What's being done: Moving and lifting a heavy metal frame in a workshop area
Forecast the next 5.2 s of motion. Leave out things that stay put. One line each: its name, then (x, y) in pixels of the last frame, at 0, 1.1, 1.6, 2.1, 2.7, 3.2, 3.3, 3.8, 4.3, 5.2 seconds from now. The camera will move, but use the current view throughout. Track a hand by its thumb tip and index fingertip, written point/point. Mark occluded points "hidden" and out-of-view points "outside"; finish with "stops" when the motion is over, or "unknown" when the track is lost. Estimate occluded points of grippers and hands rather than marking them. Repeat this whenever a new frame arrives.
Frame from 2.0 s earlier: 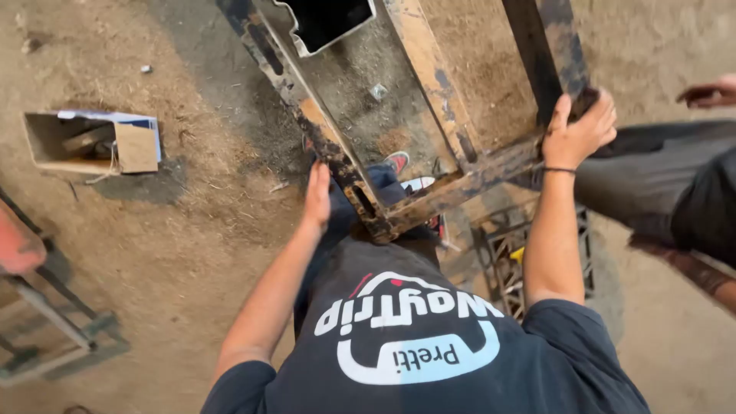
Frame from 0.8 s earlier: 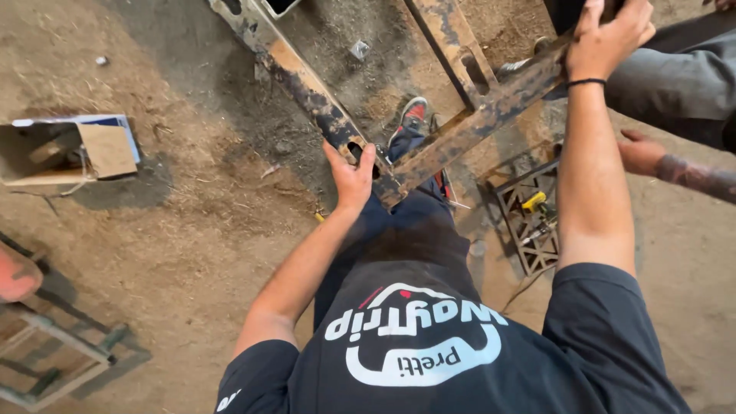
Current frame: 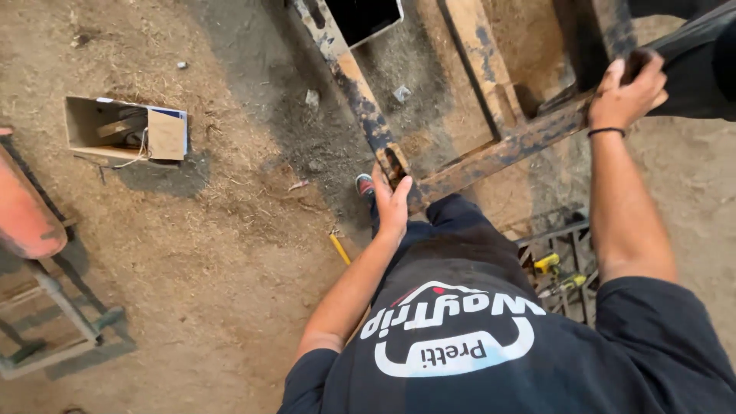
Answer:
rusty metal frame: (477, 46) (510, 135) (498, 141) (519, 104) (468, 8) outside outside outside outside outside
left hand: (406, 175)/(385, 157) (407, 158)/(379, 154) (410, 156)/(382, 151) (412, 153)/(386, 148) (393, 146)/(385, 153) (392, 137)/(395, 150) (392, 135)/(396, 148) (393, 132)/(397, 146) stops

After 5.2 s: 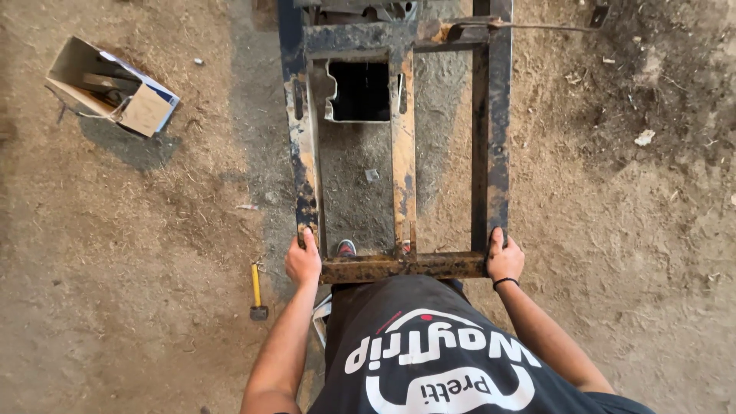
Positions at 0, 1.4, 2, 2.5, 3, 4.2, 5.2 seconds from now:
rusty metal frame: (404, 144) (403, 161) stops
right hand: (499, 227)/(496, 245) (493, 227)/(492, 242) (489, 226)/(489, 240) (488, 225)/(486, 238) stops

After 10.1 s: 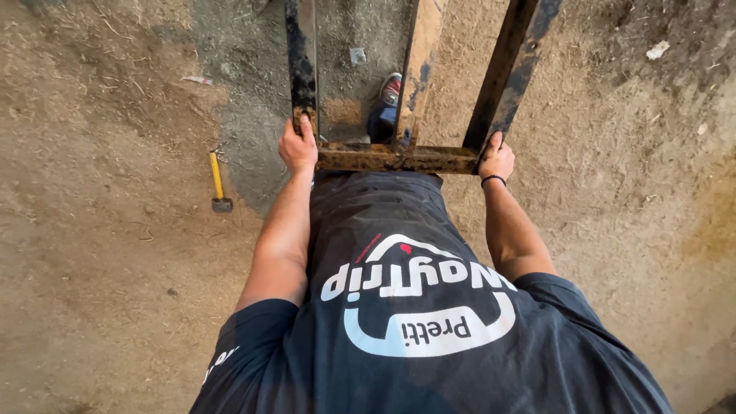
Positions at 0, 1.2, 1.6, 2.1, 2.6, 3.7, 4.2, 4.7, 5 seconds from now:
rusty metal frame: (421, 55) (423, 53) (424, 55) (423, 53) (420, 52) (424, 5) stops

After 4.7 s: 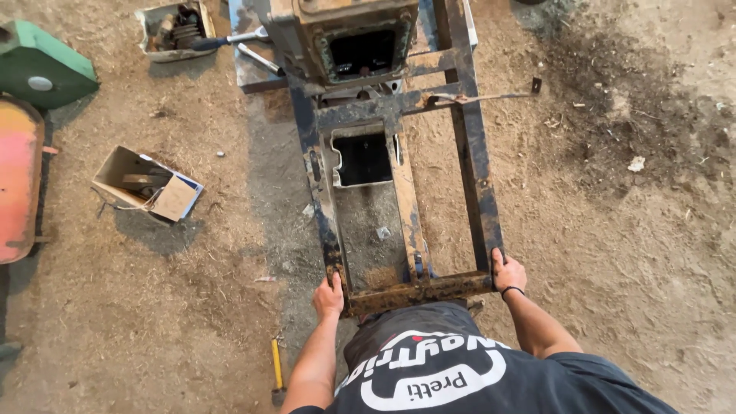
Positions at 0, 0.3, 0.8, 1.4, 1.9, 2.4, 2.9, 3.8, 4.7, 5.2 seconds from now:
rusty metal frame: (404, 184) (402, 183) (403, 184) (403, 185) (401, 187) (401, 186) (402, 185) (405, 202) stops

